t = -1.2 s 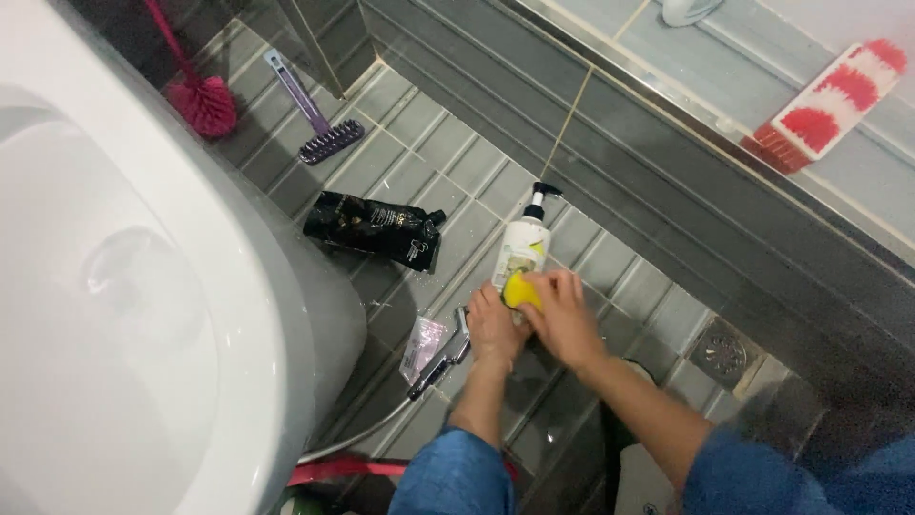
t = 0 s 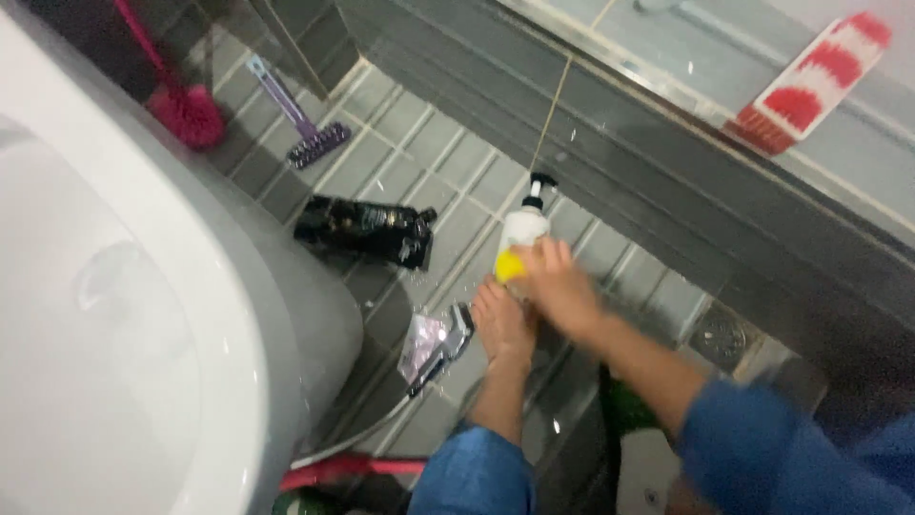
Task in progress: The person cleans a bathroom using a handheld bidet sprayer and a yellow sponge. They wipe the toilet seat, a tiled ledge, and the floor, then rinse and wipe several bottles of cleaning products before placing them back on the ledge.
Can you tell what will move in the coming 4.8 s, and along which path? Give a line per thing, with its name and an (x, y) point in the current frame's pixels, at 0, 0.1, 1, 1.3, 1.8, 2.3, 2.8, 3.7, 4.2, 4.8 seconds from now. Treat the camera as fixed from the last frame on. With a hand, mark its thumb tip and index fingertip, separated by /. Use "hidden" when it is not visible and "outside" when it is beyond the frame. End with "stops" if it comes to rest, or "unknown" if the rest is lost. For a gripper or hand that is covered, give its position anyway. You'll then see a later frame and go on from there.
yellow and green sponge: (512, 266) (531, 230) (528, 251) (521, 265) (506, 275) (523, 240) (512, 287) (521, 256) (514, 256) (518, 301)
white bottle with black pump: (522, 240) (519, 254) (521, 255) (519, 249) (516, 246) (509, 258) (517, 252) stops
left hand: (529, 313)/(490, 283) (534, 314)/(489, 281) (530, 327)/(490, 283) (528, 331)/(494, 288) (529, 328)/(485, 283) (520, 329)/(485, 282) (524, 330)/(486, 281) (526, 336)/(495, 289) (533, 337)/(492, 289) (524, 337)/(489, 287)
right hand: (509, 279)/(525, 255) (521, 250)/(541, 228) (521, 274)/(539, 246) (519, 287)/(536, 257) (510, 282)/(529, 250) (515, 264)/(539, 238) (506, 292)/(534, 269) (512, 264)/(545, 245) (508, 273)/(535, 248) (515, 298)/(538, 285)

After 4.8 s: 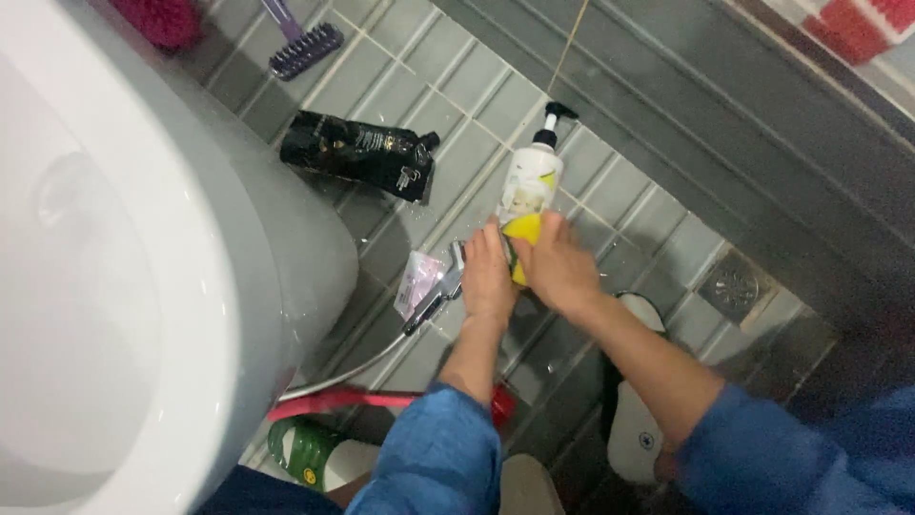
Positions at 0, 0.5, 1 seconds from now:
yellow and green sponge: (522, 237) (552, 199) (558, 236)
left hand: (525, 276)/(491, 221) (535, 282)/(495, 234) (517, 211)/(509, 212)
right hand: (518, 233)/(545, 220) (540, 201)/(564, 200) (546, 205)/(551, 218)

